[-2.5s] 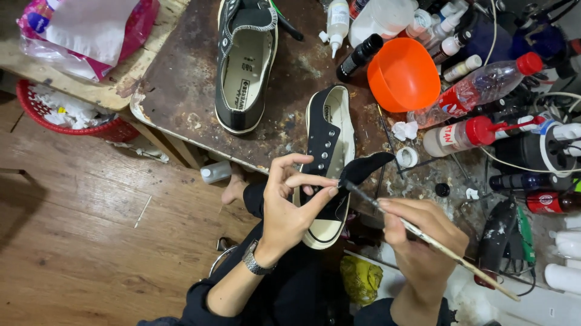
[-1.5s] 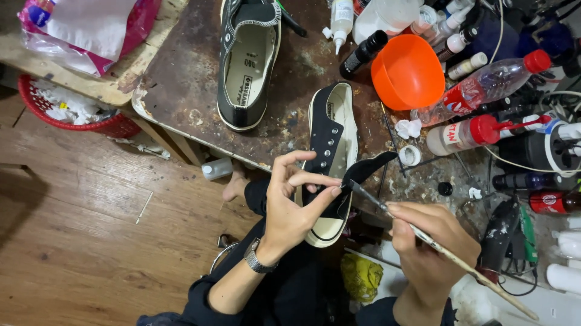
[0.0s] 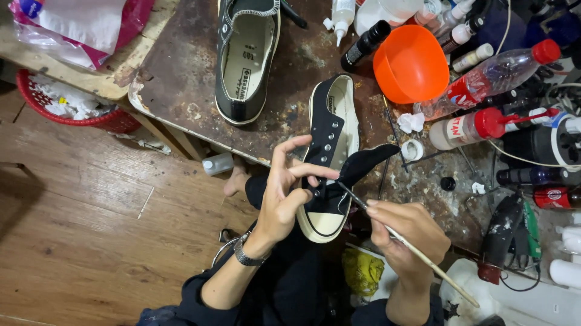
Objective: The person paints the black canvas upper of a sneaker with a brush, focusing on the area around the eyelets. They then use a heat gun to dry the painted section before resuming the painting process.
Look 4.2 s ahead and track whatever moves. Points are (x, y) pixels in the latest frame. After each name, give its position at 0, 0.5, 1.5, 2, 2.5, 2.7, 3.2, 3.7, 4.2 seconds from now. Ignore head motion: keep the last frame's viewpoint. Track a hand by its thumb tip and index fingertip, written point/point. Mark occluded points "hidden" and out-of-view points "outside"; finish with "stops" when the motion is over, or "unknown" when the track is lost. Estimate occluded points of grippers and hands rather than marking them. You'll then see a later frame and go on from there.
long wooden paintbrush: (408, 244) (410, 248) (440, 236) (437, 230) (429, 241) (420, 254) (420, 251) (417, 247) (443, 238)
right hand: (367, 216)/(369, 213) (367, 219)/(368, 217) (397, 203)/(396, 199) (396, 195)/(397, 190) (390, 208)/(389, 206) (375, 220)/(374, 221) (382, 217)/(383, 214) (373, 213)/(374, 210) (410, 204)/(409, 199)

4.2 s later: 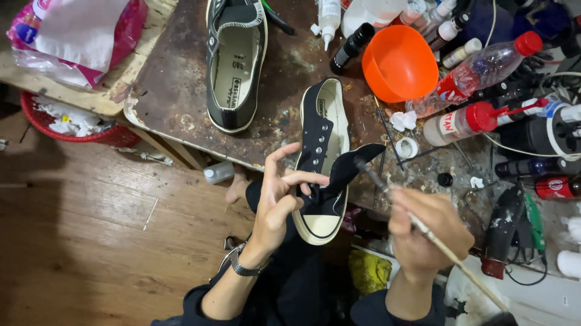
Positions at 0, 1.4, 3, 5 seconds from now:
long wooden paintbrush: (431, 235) (346, 250) (294, 234) (290, 215)
black heat gun with red nozzle: (504, 227) (504, 227) hidden (429, 300)
left hand: (298, 203)/(298, 149) (325, 268)/(325, 259) (295, 242)/(295, 238) (291, 236)/(289, 233)
right hand: (398, 203)/(397, 198) (374, 274)/(397, 258) unknown

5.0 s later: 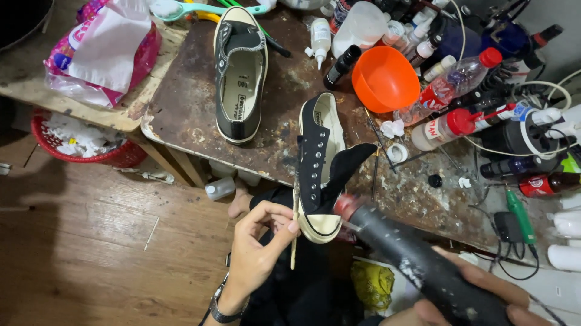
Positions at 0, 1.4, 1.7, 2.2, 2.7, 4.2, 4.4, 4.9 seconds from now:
black heat gun with red nozzle: (422, 267) (420, 258) (419, 260) (425, 246) (439, 237) (552, 279) (534, 281) (462, 260)
right hand: (433, 321)/(513, 296) (432, 298)/(499, 276) (424, 292)/(505, 278) (434, 245)/(526, 265) (439, 249)/(523, 256) (439, 280)/(539, 269) (428, 286)/(532, 271) (411, 261)/(488, 244)

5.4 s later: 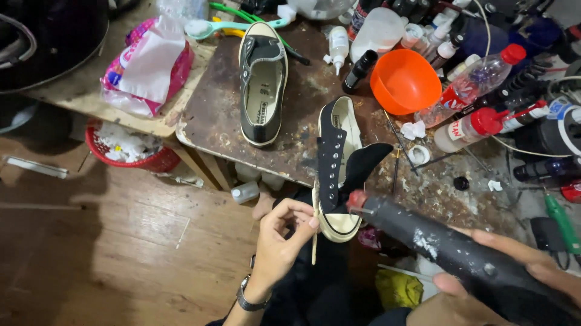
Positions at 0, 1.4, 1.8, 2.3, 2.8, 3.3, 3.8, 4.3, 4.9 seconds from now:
black heat gun with red nozzle: (458, 256) (455, 251) (459, 251) (456, 250) (449, 249) (447, 253) (460, 250) (459, 246) (476, 247)
right hand: (441, 277)/(490, 238) (435, 273)/(507, 244) (445, 282)/(494, 241) (442, 273)/(499, 237) (468, 290)/(498, 255) (454, 263)/(480, 240) (437, 276)/(491, 240) (437, 265)/(537, 261) (466, 267)/outside

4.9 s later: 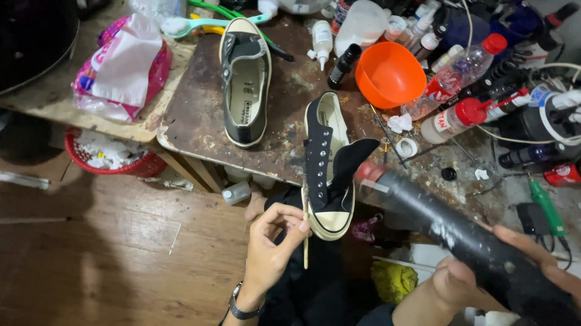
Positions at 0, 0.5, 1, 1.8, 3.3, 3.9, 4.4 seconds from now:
black heat gun with red nozzle: (465, 241) (514, 212) (523, 204) (508, 213) (428, 252) (431, 236) (438, 240)
right hand: (455, 261)/(569, 269) (523, 220)/outside (549, 211)/(564, 200) (504, 223)/(562, 222) (445, 291)/(474, 254) (434, 255)/(499, 239) (445, 261)/(511, 247)

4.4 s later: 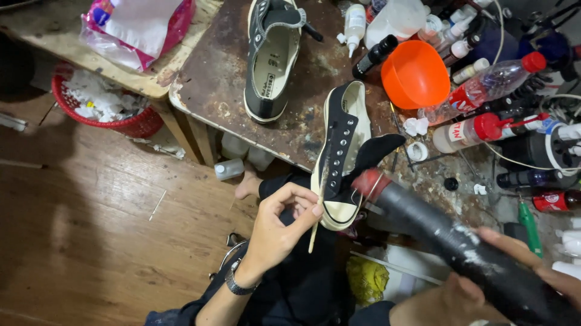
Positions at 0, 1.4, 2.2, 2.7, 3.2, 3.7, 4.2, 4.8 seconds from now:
long wooden paintbrush: (322, 187) (333, 157) (337, 152) (344, 137) (344, 131) (339, 130) (331, 146) (329, 150)
black heat gun with red nozzle: (458, 247) (449, 272) (443, 260) (443, 260) (445, 256) (437, 253) (452, 252) (448, 249)
left hand: (322, 205)/(319, 204) (334, 178)/(332, 175) (338, 172)/(335, 169) (341, 152)/(340, 153) (341, 147)/(341, 147) (335, 146)/(335, 148) (329, 156)/(328, 157) (325, 169)/(325, 168)
right hand: (463, 268)/(535, 264) (503, 301)/(508, 284) (474, 293)/(522, 289) (474, 282)/(524, 293) (494, 282)/(511, 287) (453, 269)/(505, 283) (468, 274)/(533, 284) (466, 271)/(525, 279)

